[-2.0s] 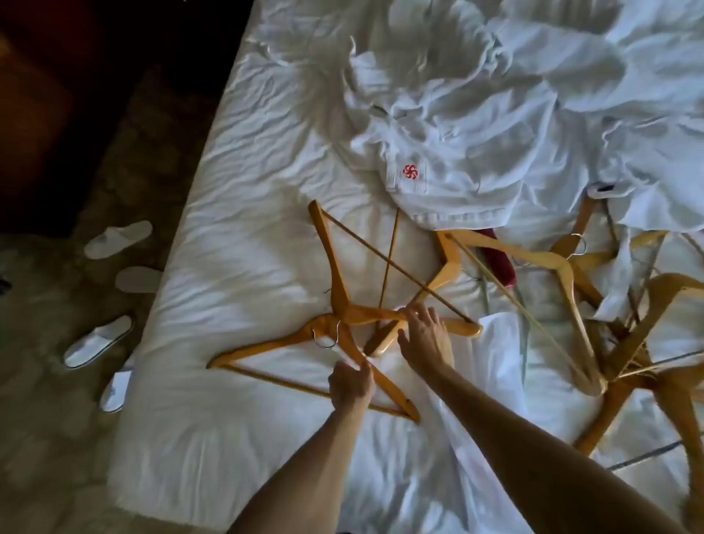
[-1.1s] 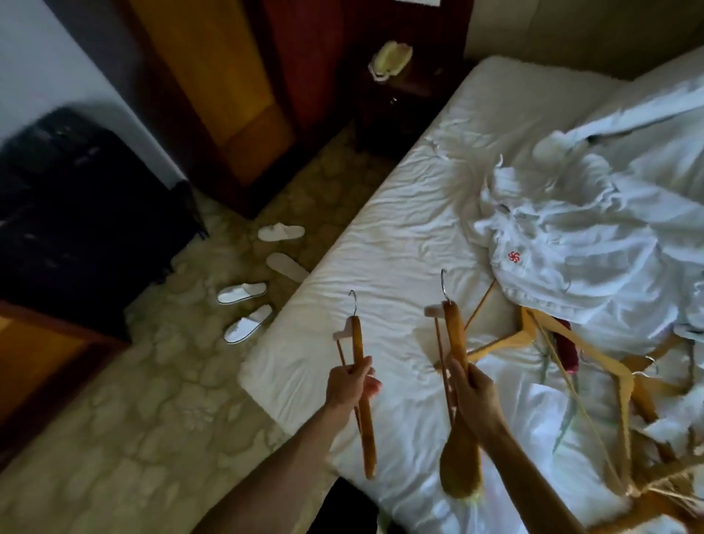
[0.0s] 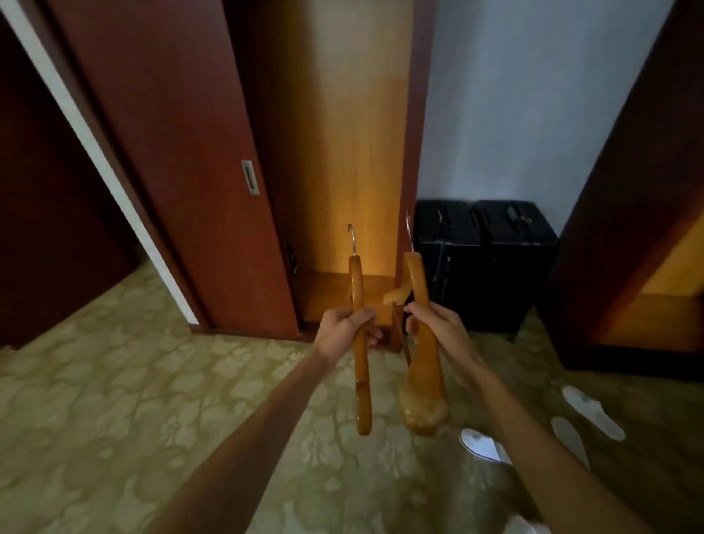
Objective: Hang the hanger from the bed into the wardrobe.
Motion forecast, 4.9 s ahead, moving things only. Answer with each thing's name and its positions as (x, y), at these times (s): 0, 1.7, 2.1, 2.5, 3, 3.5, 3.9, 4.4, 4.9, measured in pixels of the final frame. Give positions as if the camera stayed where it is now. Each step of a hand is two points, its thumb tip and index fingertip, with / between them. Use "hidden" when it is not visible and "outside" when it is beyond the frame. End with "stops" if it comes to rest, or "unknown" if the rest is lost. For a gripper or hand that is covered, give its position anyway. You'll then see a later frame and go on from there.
slim wooden hanger: (359, 325) (378, 23) (397, 26) (399, 35) (413, 49) hidden hidden hidden hidden
wide-shouldered wooden hanger: (422, 330) hidden hidden hidden (422, 49) hidden hidden hidden hidden
left hand: (373, 309)/(376, 324) outside/(378, 8) (390, 2)/(393, 13) (387, 11)/(390, 28) (384, 120)/(383, 121) (362, 265)/(368, 269) (305, 337)/(302, 336) (279, 428)/(275, 426) outside

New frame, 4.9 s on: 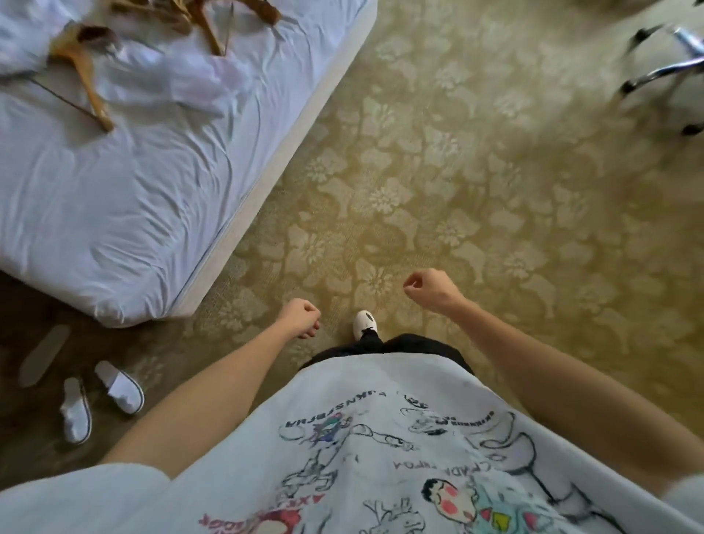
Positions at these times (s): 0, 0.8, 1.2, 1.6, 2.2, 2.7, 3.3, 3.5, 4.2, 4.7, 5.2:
wide-shouldered wooden hanger: (259, 9) (259, 9) (259, 9) (259, 9) (259, 9) (219, 3) outside outside outside outside (173, 199)
slim wooden hanger: hidden outside outside outside outside outside outside outside outside outside (85, 104)
left hand: (314, 314)/(320, 321) (283, 57)/(288, 62) (249, 40)/(252, 40) outside outside outside outside outside outside outside (113, 161)/(146, 181)
right hand: (410, 288)/(406, 290) (383, 57)/(382, 68) outside outside outside outside outside outside outside outside (83, 120)/(104, 148)

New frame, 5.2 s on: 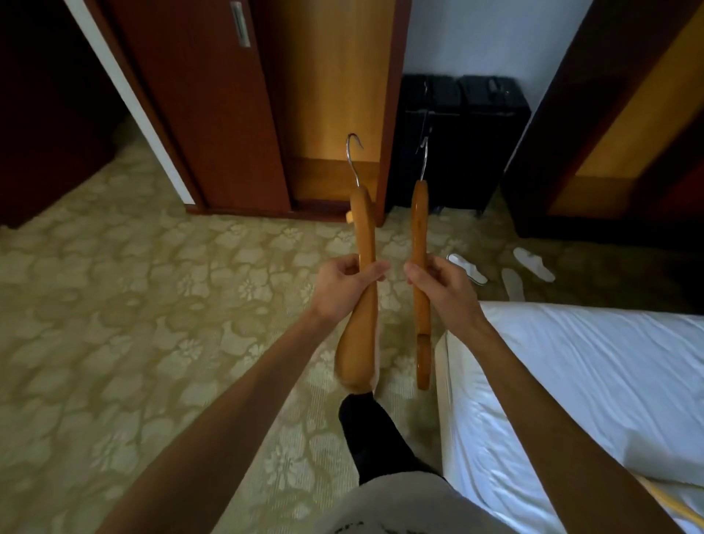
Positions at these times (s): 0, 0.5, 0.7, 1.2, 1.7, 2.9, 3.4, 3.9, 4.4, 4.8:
wide-shouldered wooden hanger: (364, 281) (331, 119) (311, 91) (295, 9) outside outside outside outside hidden hidden
slim wooden hanger: (420, 281) (361, 106) (336, 76) outside outside hidden hidden outside hidden hidden
left hand: (385, 262)/(379, 277) (343, 96)/(344, 106) (320, 69)/(321, 83) outside/(303, 4) outside outside outside outside (373, 41)/(371, 48) (344, 126)/(341, 124)
right hand: (404, 264)/(404, 274) (351, 99)/(350, 102) (329, 71)/(327, 74) outside outside unknown

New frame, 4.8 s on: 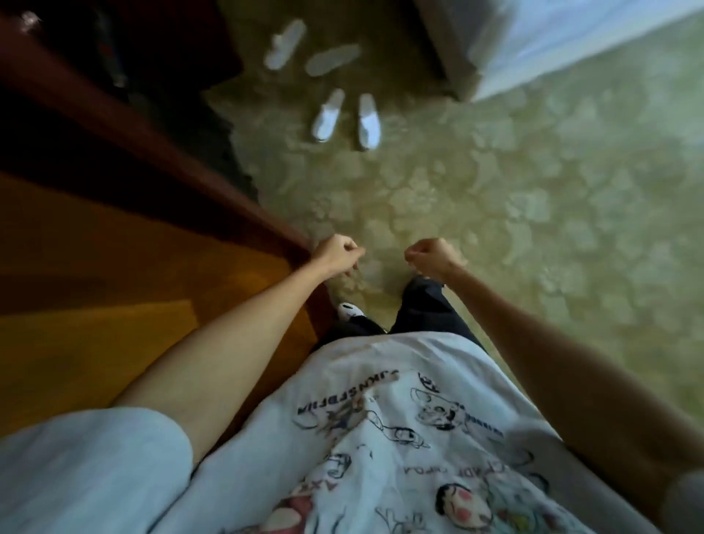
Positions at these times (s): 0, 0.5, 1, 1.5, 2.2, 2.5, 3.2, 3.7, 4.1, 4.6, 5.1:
left hand: (361, 252)/(359, 263) (531, 244)/(526, 254) (588, 157)/(581, 167) outside outside outside outside outside outside outside outside
right hand: (408, 258)/(405, 262) (578, 339)/(566, 342) outside outside outside outside outside outside outside outside outside

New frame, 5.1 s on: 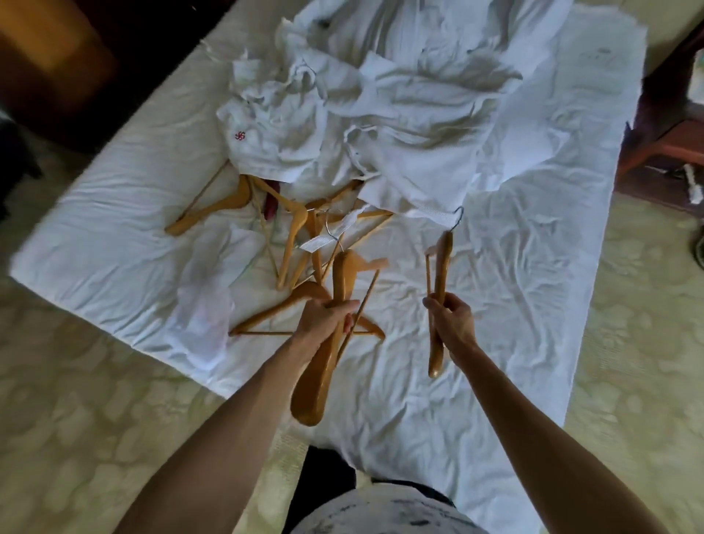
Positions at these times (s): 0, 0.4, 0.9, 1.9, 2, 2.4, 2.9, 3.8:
wide-shouldered wooden hanger: (336, 319) (294, 377) (9, 519) outside outside outside outside outside
slim wooden hanger: (439, 292) (345, 343) (36, 449) outside outside outside outside outside
left hand: (360, 304)/(354, 319) (293, 356)/(294, 364) outside outside outside outside outside unknown
right hand: (426, 298)/(425, 302) (321, 367)/(332, 366) outside/(19, 482) outside outside outside outside unknown

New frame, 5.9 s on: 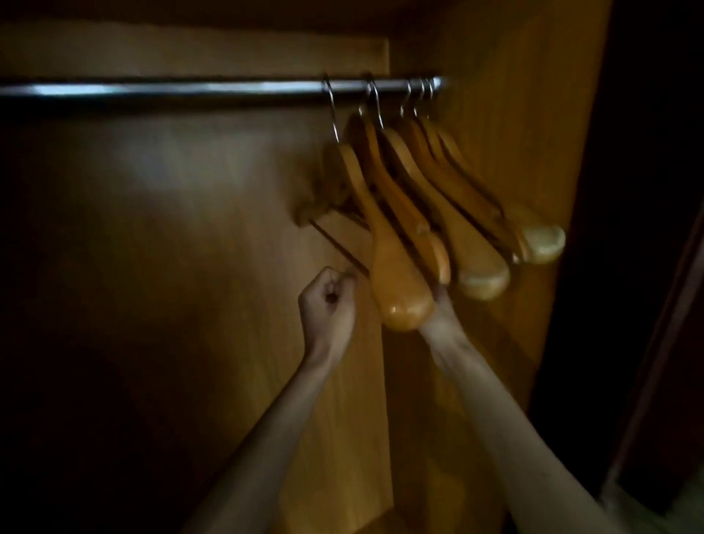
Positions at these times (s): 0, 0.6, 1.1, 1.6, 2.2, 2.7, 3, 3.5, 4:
left hand: (350, 275)/(347, 299) outside outside unknown
right hand: (399, 279)/(397, 273) outside outside unknown

